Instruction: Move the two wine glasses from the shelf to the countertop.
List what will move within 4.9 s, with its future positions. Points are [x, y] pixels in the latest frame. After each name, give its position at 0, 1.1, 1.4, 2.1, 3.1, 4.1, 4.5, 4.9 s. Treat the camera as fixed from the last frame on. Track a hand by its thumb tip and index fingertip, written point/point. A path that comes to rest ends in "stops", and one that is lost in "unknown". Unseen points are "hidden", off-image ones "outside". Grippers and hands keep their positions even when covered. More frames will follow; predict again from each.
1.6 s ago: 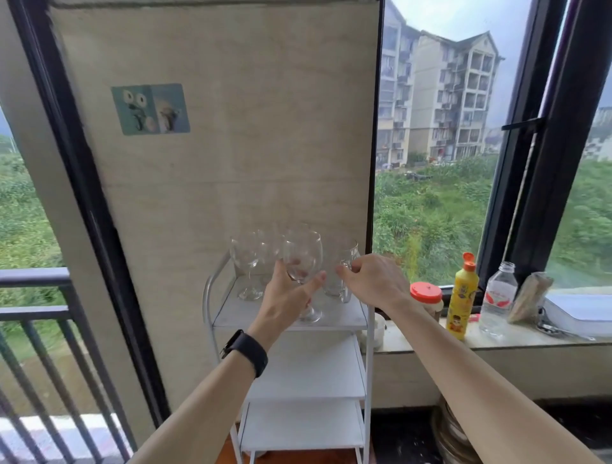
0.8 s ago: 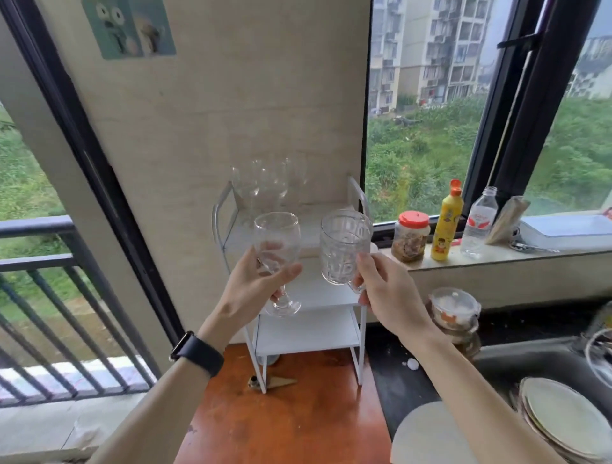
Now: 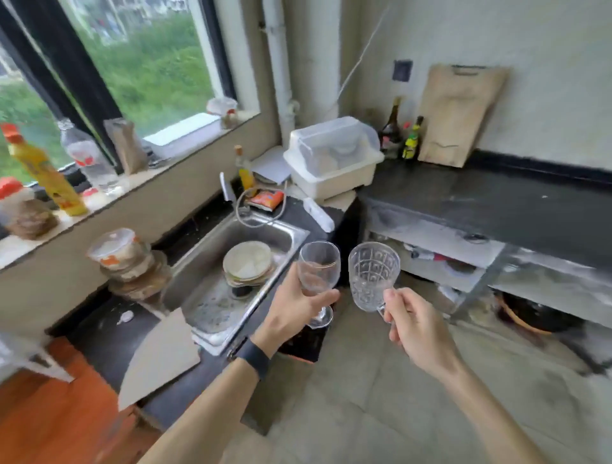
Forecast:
large clear wine glass: [318, 277] outside outside outside outside outside outside hidden
square-patterned glass mug: [373, 276] outside outside outside outside outside outside hidden
left hand: [337, 295]/[324, 267] outside outside outside outside [606, 172]/[601, 163] [581, 144]/[573, 142] [541, 137]/[519, 132]
right hand: [386, 292]/[387, 319] outside outside outside outside outside outside/[610, 137] [565, 114]/[549, 115]

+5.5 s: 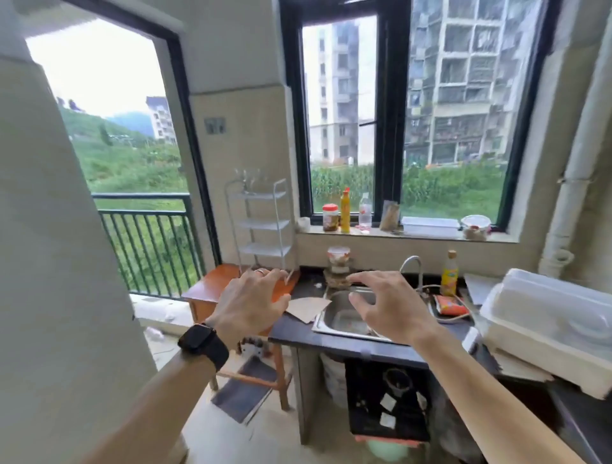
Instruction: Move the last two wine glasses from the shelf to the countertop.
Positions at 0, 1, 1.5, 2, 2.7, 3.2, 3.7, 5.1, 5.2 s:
small clear wine glass: hidden [240, 180] [240, 180] [240, 180] [239, 179] [235, 170] [262, 202] outside outside
small clear wine glass: hidden [245, 180] [245, 180] [245, 180] [246, 178] [245, 169] [266, 203] outside outside
left hand: [292, 293]/[288, 269] [201, 207]/[200, 199] [218, 192]/[220, 187] [237, 186]/[235, 185] [244, 182]/[242, 180] [240, 174]/[241, 170] [266, 211]/[274, 204] outside outside
right hand: [352, 293]/[347, 276] [237, 207]/[237, 201] [238, 194]/[240, 189] [246, 186]/[254, 181] [242, 179]/[253, 177] [242, 171]/[254, 168] [263, 205]/[276, 202] outside outside

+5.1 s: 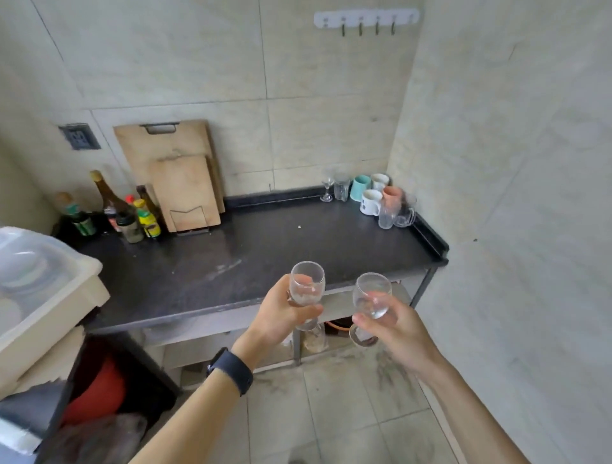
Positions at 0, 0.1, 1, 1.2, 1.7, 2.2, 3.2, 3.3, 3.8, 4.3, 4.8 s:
small clear wine glass: [307, 291] [308, 274] [337, 220] [336, 214] [330, 198] stops
small clear wine glass: [370, 303] [367, 278] [365, 216] [359, 211] [350, 194] stops
left hand: [318, 310]/[310, 284] [318, 292]/[310, 268] [347, 225]/[336, 219] [345, 218]/[335, 214] [338, 200]/[329, 197] [339, 201]/[332, 196] [297, 205]/[290, 205] [280, 203]/[271, 203] [168, 408]/[121, 426] unknown
right hand: [356, 316]/[365, 307] [354, 291]/[363, 285] [359, 224]/[362, 218] [352, 215]/[357, 211] [342, 198]/[349, 193] [344, 201]/[349, 194] [328, 194]/[323, 197] [307, 190]/[302, 194] [202, 305]/[173, 318] unknown

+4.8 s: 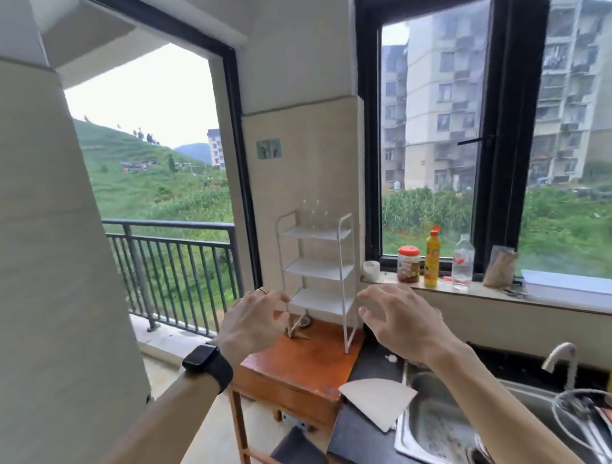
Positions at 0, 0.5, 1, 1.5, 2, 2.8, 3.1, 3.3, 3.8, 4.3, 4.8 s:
small clear wine glass: [306, 212] [306, 212] [306, 212] [310, 211] [304, 204] [402, 314] outside hidden hidden hidden hidden
small clear wine glass: [320, 213] [320, 213] [320, 213] [320, 208] [318, 198] [411, 331] outside hidden hidden hidden hidden
left hand: [288, 310]/[291, 297] [274, 242]/[276, 235] [299, 216]/[297, 205] [313, 213]/[309, 209] [307, 203]/[306, 199] [395, 324]/[408, 312] outside unknown
right hand: [362, 308]/[357, 291] [311, 241]/[313, 232] [305, 214]/[310, 210] [312, 213]/[320, 210] [309, 200]/[319, 199] [391, 325]/[414, 323] outside unknown

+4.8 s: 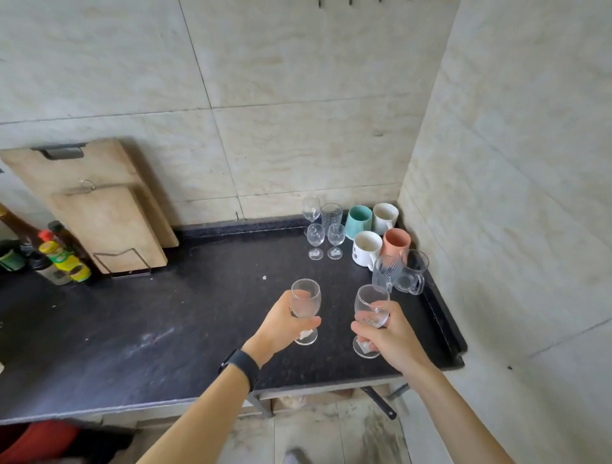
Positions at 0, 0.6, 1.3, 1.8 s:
small clear wine glass: [305, 306] [308, 267] [318, 252] [317, 252]
small clear wine glass: [371, 314] [349, 269] [342, 252] [342, 253]
left hand: [317, 321]/[310, 298] [318, 277]/[309, 265] [324, 262]/[317, 249] [322, 263]/[316, 249]
right hand: [353, 324]/[368, 306] [336, 277]/[349, 267] [332, 262]/[341, 251] [333, 265]/[344, 251]

